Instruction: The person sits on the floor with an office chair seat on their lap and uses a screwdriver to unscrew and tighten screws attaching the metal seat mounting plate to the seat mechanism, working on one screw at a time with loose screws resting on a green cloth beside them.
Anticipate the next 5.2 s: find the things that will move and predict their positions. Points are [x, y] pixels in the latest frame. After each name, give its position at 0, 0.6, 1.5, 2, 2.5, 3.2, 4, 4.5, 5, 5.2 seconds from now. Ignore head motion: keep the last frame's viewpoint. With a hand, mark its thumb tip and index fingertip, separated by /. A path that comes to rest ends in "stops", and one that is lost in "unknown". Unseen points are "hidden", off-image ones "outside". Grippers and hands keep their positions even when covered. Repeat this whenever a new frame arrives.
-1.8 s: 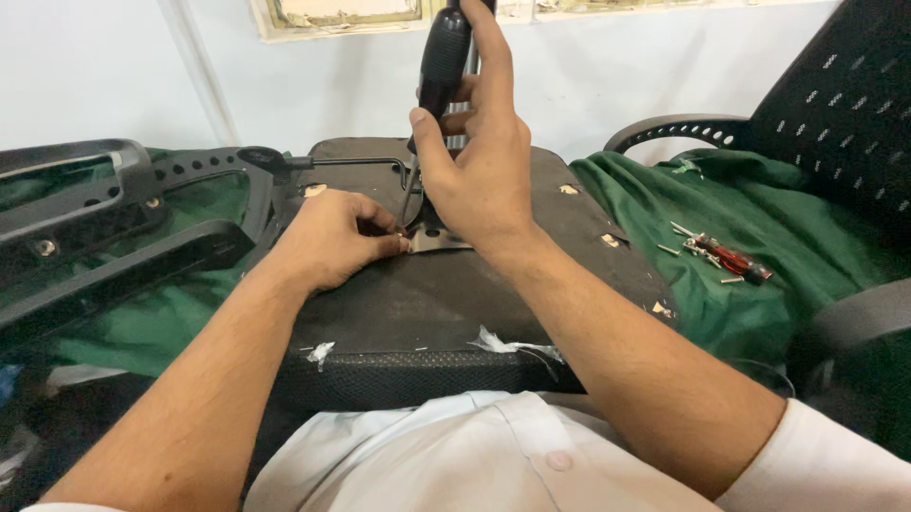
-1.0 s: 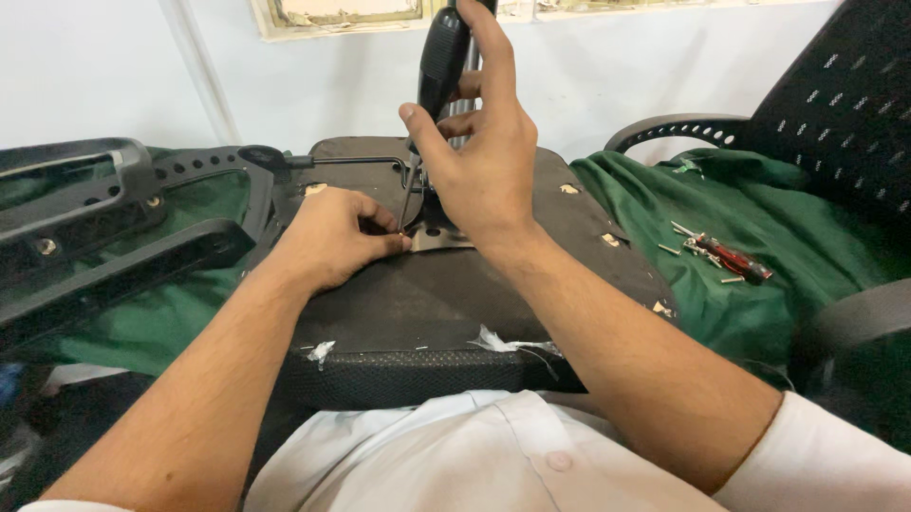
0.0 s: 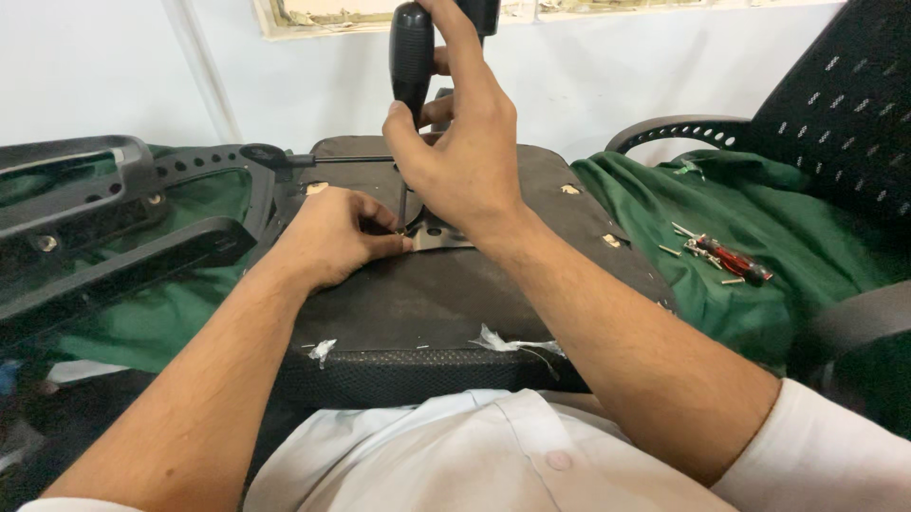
black-handled screwdriver: [408, 97] [404, 100] [416, 101] [416, 99] [421, 100] [440, 91] [440, 95] [423, 98] [411, 97] [408, 102]
left hand: [407, 250]/[391, 233] [407, 248]/[394, 235] [404, 253]/[388, 242] [377, 238]/[383, 233] [378, 241]/[383, 227] [394, 248]/[389, 230] [396, 251]/[388, 232] [382, 242]/[393, 220] stops
right hand: [399, 110]/outside [383, 86]/[408, 6] [394, 84]/outside [393, 83]/outside [400, 89]/outside [436, 97]/[459, 20] [426, 90]/outside [405, 86]/[429, 8] [398, 88]/outside [385, 89]/[414, 15]

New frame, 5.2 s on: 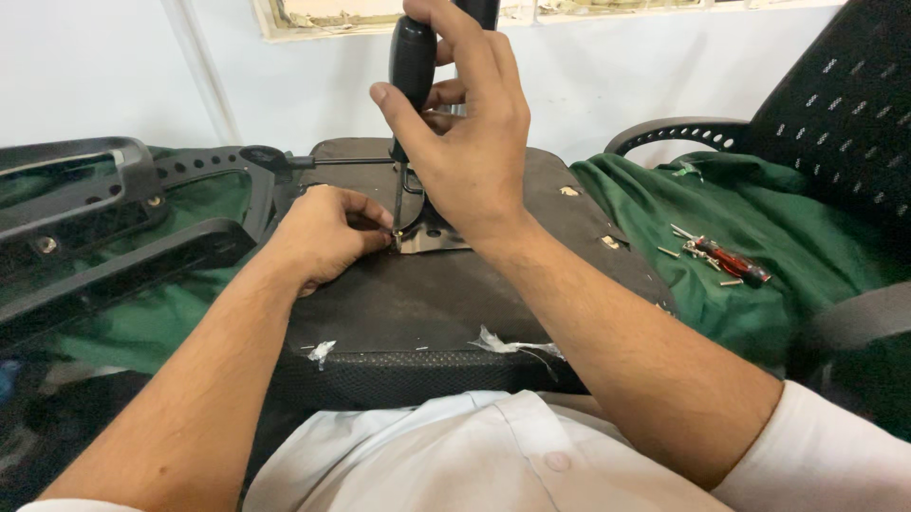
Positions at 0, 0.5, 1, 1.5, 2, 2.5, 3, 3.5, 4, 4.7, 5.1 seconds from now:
black-handled screwdriver: [408, 102] [413, 99] [412, 96] [411, 107] [420, 118] [453, 122] [490, 129] [486, 125] [490, 135] [478, 133] [462, 122]
right hand: [385, 89]/[415, 15] [392, 85]/outside [401, 96]/[413, 2] [378, 83]/[405, 3] [408, 100]/[436, 22] [432, 100]/[464, 35] [467, 125]/[499, 88] [460, 136]/[509, 76] [469, 129]/[580, 60] [474, 142]/[554, 63] [443, 117]/[520, 40]

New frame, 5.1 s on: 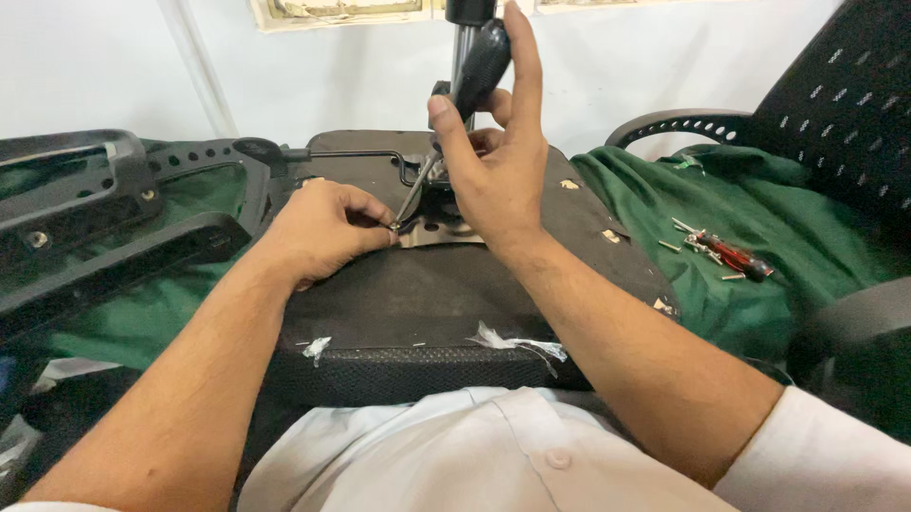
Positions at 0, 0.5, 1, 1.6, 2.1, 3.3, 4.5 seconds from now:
black-handled screwdriver: [460, 110] [406, 102] [405, 102] [399, 105] [395, 98] [399, 101] [403, 102]
right hand: [440, 104]/[519, 25] [383, 53]/outside [383, 48]/outside [380, 52]/outside [387, 45]/outside [373, 37]/outside [385, 45]/outside

